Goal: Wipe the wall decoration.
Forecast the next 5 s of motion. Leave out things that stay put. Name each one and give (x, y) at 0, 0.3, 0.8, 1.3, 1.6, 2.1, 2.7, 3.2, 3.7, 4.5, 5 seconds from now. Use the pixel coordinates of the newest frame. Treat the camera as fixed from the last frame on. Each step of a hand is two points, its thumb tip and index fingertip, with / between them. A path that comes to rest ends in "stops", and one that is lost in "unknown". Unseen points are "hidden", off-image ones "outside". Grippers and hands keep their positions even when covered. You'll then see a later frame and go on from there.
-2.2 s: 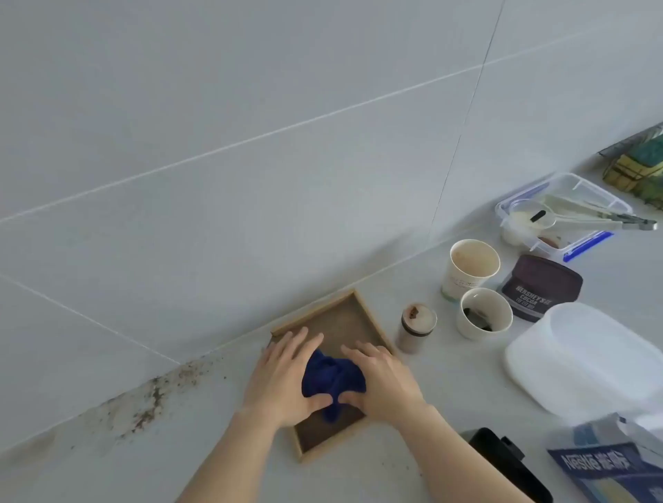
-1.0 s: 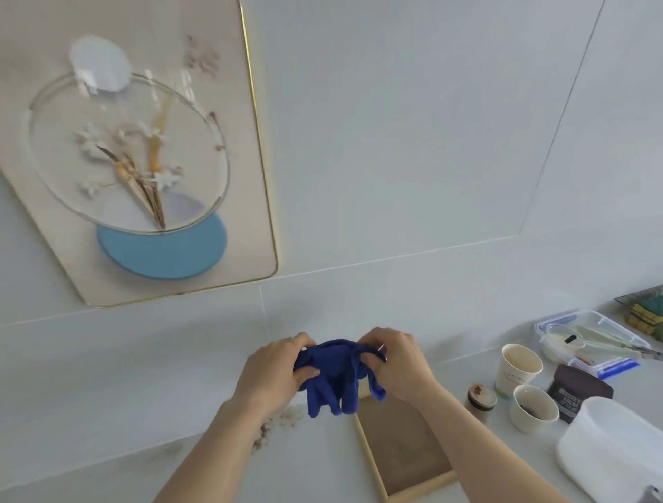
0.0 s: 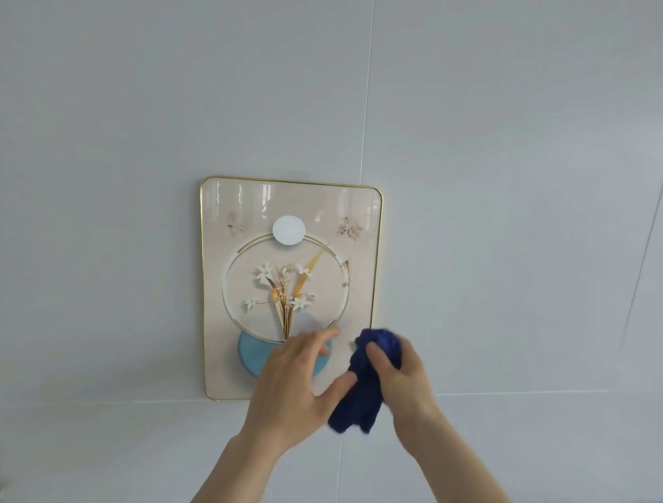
dark blue rag: (365, 382) (368, 258) (334, 261) (345, 338) (363, 352) (362, 224) (343, 245) (347, 260) (351, 259) (352, 257) (360, 296)
left hand: (354, 373)/(341, 328) (326, 286)/(314, 251) (311, 278)/(305, 244) stops
right hand: (372, 349)/(371, 336) (367, 267)/(375, 231) (335, 267)/(343, 244) (362, 347)/(348, 323) (375, 334)/(361, 311) (370, 207)/(381, 181) (324, 238)/(322, 211) (326, 256)/(319, 233) (328, 255)/(325, 235) (334, 247)/(332, 227) (337, 297)/(321, 284)

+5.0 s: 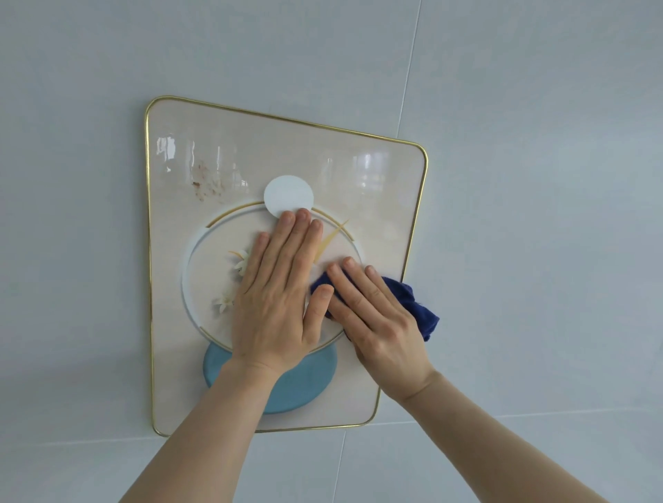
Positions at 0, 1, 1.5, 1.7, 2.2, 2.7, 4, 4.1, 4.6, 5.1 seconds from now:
dark blue rag: (385, 299) (347, 275) (228, 213) (215, 213) (203, 216) (200, 223) (229, 292) (229, 293) (254, 322) (320, 381)
left hand: (322, 273)/(309, 220) (146, 244)/(121, 184) (163, 229)/(154, 175) (165, 231)/(152, 176) (165, 237)/(142, 179) (161, 236)/(141, 180) (164, 235)/(143, 179) (163, 235)/(142, 179) (166, 238)/(140, 179) (167, 241)/(143, 181)
right hand: (352, 299)/(329, 280) (378, 189)/(361, 154) (240, 143)/(235, 112) (218, 153)/(227, 110) (211, 163)/(186, 124) (180, 177)/(178, 130) (217, 263)/(190, 237) (217, 263)/(190, 237) (240, 287)/(213, 267) (309, 349)/(290, 339)

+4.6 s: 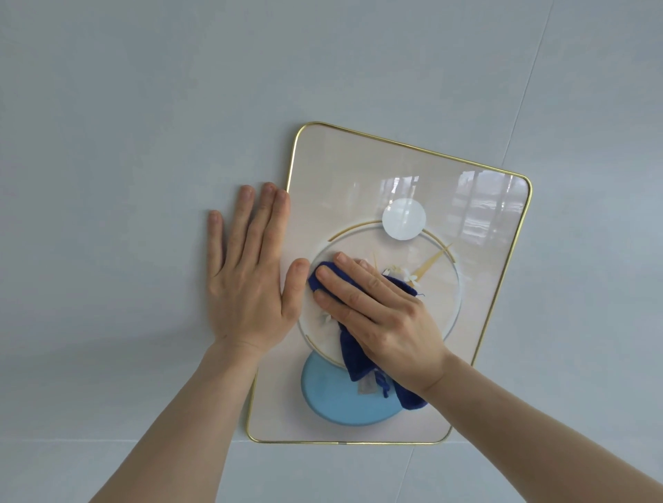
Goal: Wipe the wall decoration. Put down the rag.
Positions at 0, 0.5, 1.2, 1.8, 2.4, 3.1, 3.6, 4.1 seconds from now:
dark blue rag: (365, 334) (428, 396) outside outside outside outside outside outside
left hand: (299, 249)/(274, 192) (301, 252)/(276, 195) outside/(416, 436) outside outside outside outside outside
right hand: (347, 300)/(326, 279) (421, 364)/(389, 353) (449, 461)/(441, 448) outside outside outside outside outside

